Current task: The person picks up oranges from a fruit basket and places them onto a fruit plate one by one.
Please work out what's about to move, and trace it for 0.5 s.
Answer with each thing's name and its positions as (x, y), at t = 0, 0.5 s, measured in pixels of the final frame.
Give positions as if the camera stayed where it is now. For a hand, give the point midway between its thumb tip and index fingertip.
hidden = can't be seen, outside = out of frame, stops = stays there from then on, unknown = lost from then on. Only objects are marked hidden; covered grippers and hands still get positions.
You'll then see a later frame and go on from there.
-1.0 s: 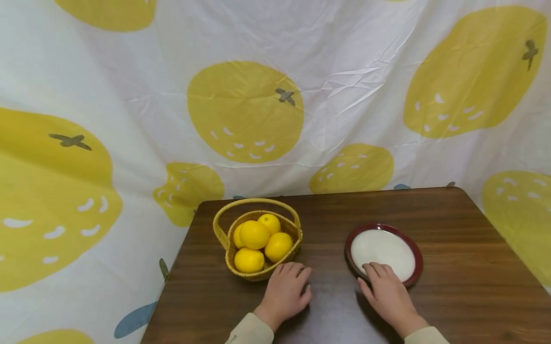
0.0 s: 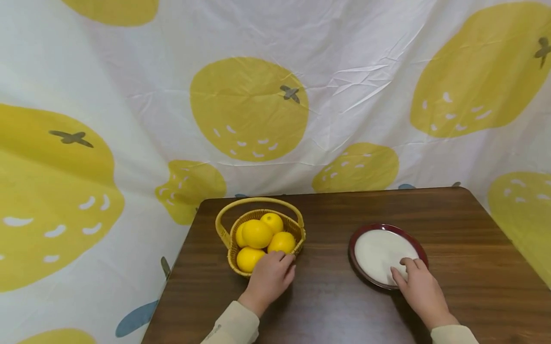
right hand: (383, 260) (401, 257)

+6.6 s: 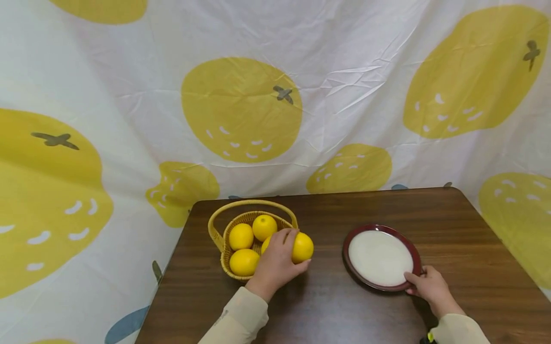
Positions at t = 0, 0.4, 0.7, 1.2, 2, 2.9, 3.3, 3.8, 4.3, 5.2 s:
large yellow citrus fruit: (299, 247) (305, 249) (312, 251) (318, 253) (331, 261) (347, 263) (352, 263) (358, 261) (366, 263) (375, 267)
left hand: (298, 240) (303, 241) (309, 243) (315, 246) (327, 253) (343, 254) (346, 253) (352, 253) (360, 255) (369, 258)

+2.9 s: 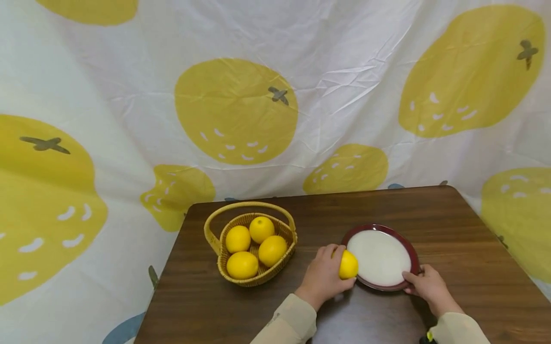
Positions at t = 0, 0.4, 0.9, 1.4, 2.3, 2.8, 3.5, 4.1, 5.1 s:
large yellow citrus fruit: (344, 264) (349, 263) (355, 262) (363, 263) (372, 267) (381, 269) (392, 272) stops
left hand: (340, 255) (343, 254) (349, 254) (357, 256) (365, 259) (373, 261) (385, 267) (387, 267) (375, 261)

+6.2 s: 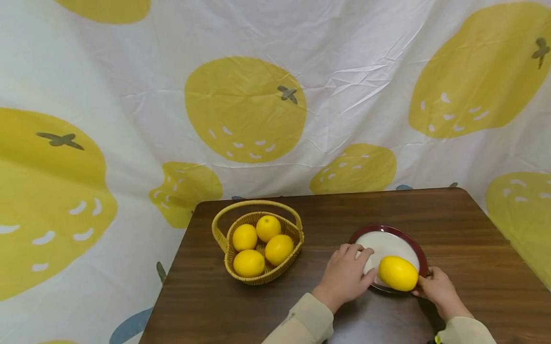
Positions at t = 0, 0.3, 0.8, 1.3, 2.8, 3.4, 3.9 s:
left hand: (363, 253) (359, 253) (347, 247) (336, 245) (305, 240) (294, 237) (289, 238)

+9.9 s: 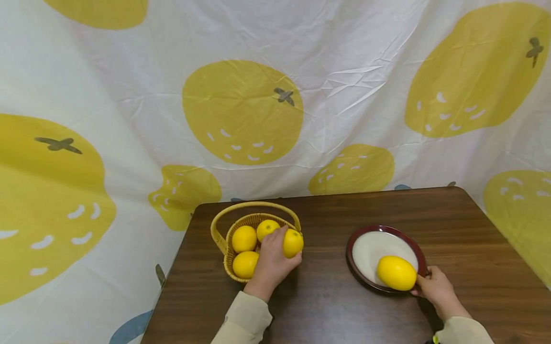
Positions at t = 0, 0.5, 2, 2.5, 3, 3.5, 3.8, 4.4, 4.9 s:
yellow citrus fruit: (291, 243) (298, 244) (324, 255) (333, 257) (345, 262) (353, 263) (358, 264) (364, 264) (368, 264)
left hand: (289, 234) (297, 236) (321, 246) (329, 248) (342, 253) (349, 255) (354, 256) (360, 257) (363, 256)

